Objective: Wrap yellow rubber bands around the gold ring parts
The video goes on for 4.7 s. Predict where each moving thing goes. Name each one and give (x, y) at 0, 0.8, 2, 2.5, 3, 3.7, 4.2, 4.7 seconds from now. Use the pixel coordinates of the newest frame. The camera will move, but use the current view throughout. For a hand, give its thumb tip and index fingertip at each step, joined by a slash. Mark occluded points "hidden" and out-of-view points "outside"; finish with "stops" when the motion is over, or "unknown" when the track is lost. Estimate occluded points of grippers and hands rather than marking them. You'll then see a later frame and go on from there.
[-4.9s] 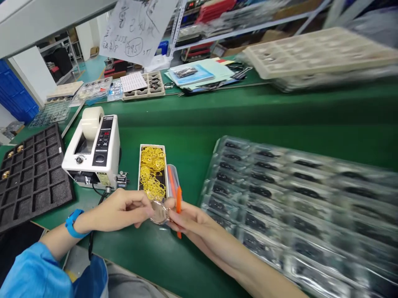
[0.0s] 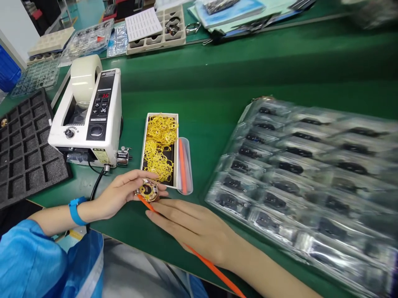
orange plastic stick: (192, 251) (187, 248) (244, 242) (182, 232) (175, 203) (223, 217) (189, 194) (320, 199)
gold round watch case: (148, 190) (148, 185) (144, 195) (146, 190) (148, 194) (143, 179) (142, 175) (143, 179)
left hand: (148, 179)/(159, 178) (146, 178)/(158, 176) (166, 203)/(153, 195) (159, 193)/(154, 184) (152, 205)/(163, 183) (145, 190)/(151, 171) (145, 184)/(146, 164) (148, 185)/(151, 169)
right hand: (169, 222)/(148, 216) (167, 221)/(145, 214) (216, 215)/(173, 194) (166, 202)/(154, 197) (160, 187)/(156, 193) (178, 186)/(177, 191) (177, 176)/(173, 183) (224, 172)/(220, 181)

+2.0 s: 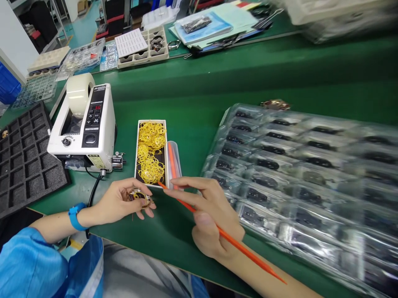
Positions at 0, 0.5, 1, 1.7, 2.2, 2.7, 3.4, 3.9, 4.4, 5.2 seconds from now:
orange plastic stick: (221, 232) (173, 229) (167, 202) (206, 212) (178, 194) (275, 190) hidden outside outside (180, 181)
gold round watch case: (138, 197) (140, 192) (143, 196) (137, 182) (135, 178) (136, 181) (126, 174) (122, 173) (128, 178) (144, 184)
left hand: (157, 203)/(147, 196) (152, 194)/(148, 186) (146, 206)/(155, 185) (139, 193)/(144, 174) (138, 186)/(139, 168) (141, 187)/(144, 172) (130, 178)/(130, 164) (125, 170)/(125, 161) (132, 178)/(135, 168) (145, 192)/(152, 172)
right hand: (198, 210)/(162, 194) (158, 202)/(147, 198) (152, 189)/(149, 194) (167, 186)/(167, 191) (166, 177)/(164, 184) (201, 171)/(201, 180) outside unknown

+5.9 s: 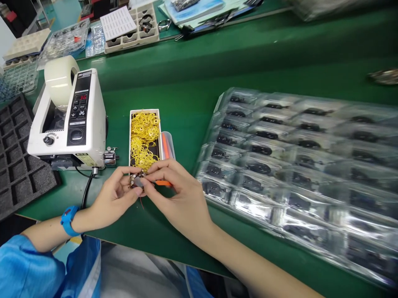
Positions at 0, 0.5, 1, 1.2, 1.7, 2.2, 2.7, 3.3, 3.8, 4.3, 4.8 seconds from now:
orange plastic stick: (163, 183) (160, 180) (176, 231) (171, 204) (166, 203) (166, 205) (175, 200) (165, 209) (164, 211) (170, 195) (170, 192)
gold round watch case: (137, 182) (137, 186) (128, 186) (134, 189) (135, 191) (134, 192) (132, 193) (128, 195) (131, 190) (132, 181) (138, 186)
left hand: (145, 189)/(142, 173) (140, 184)/(136, 178) (136, 186)/(128, 186) (146, 188)/(133, 185) (141, 192)/(138, 182) (137, 194)/(140, 184) (142, 191)/(131, 187) (134, 201)/(133, 197) (147, 197)/(134, 187) (140, 182)/(135, 174) (140, 203)/(141, 185)
right hand: (144, 178)/(145, 186) (139, 180)/(143, 186) (145, 203)/(139, 208) (146, 182)/(140, 183) (146, 188)/(137, 189) (141, 189)/(137, 190) (150, 182)/(146, 184) (140, 193)/(157, 215) (142, 191)/(142, 200) (142, 183)/(155, 207) (143, 184)/(150, 195)

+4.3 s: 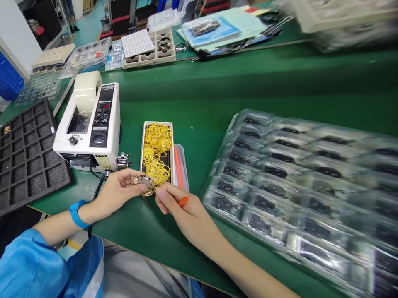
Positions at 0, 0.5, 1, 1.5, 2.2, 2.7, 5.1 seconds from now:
orange plastic stick: (183, 201) (183, 199) (193, 201) (181, 191) (177, 190) (177, 190) (227, 164)
gold round watch case: (145, 185) (151, 191) (154, 186) (157, 192) (156, 195) (156, 194) hidden
piece of clear tape: hidden hidden (82, 166) (144, 192) (156, 201) (155, 195) hidden
left hand: (153, 186)/(147, 180) (152, 207)/(154, 189) (78, 162)/(80, 169) (145, 183)/(133, 195) (157, 202)/(144, 211) (154, 201)/(141, 210) (4, 120)/(3, 122)
right hand: (158, 187)/(166, 213) (157, 188)/(161, 201) (156, 194)/(157, 203) (172, 190)/(164, 199) (168, 194)/(161, 205) (166, 195)/(162, 205) (225, 163)/(214, 163)

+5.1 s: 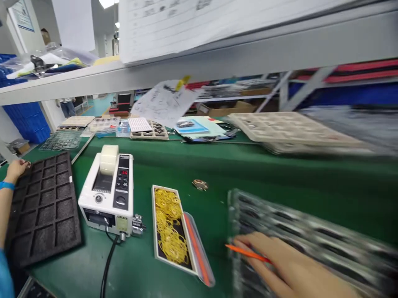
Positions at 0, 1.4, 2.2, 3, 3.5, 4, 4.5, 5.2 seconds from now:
orange plastic stick: (250, 253) (233, 193) hidden outside outside outside outside outside
gold round watch case: (26, 164) (166, 268) (157, 258) (167, 258) (171, 261) (172, 264) (170, 266) (168, 276)
left hand: (34, 158)/(32, 158) (173, 265)/(172, 260) (165, 257)/(164, 245) (168, 266)/(173, 246) (166, 258)/(174, 248) (173, 270)/(177, 249) (173, 271)/(178, 253) (184, 284)/(178, 274)
right hand: (247, 252)/(235, 248) (214, 190)/(217, 189) unknown

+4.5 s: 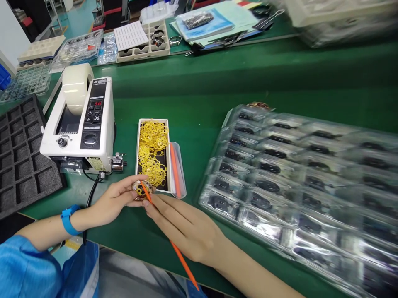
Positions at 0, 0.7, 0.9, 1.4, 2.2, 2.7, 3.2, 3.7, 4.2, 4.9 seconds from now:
orange plastic stick: (171, 238) (199, 247) (164, 216) (159, 201) (186, 195) outside outside (178, 186) (172, 187) (156, 188)
gold round watch case: (142, 190) (139, 198) (141, 195) (142, 197) (137, 194) (133, 193) (142, 192) (145, 191) (145, 193) (142, 193)
round metal watch back: hidden hidden hidden hidden hidden hidden outside (147, 191) (146, 192) (143, 193)
left hand: (143, 194)/(151, 178) (152, 201)/(149, 194) (151, 208)/(154, 186) (144, 210)/(153, 185) (148, 197)/(143, 188) (140, 183)/(136, 183) (147, 196)/(148, 181) (146, 203)/(151, 179) (149, 207)/(158, 183) (154, 194)/(149, 184)
right hand: (156, 215)/(142, 209) (174, 213)/(156, 211) (154, 199)/(149, 201) (155, 199)/(151, 204) (161, 190)/(172, 199) outside/(373, 268) outside/(386, 271) (152, 188)/(153, 195) (154, 189)/(153, 198) (150, 189)/(151, 194)

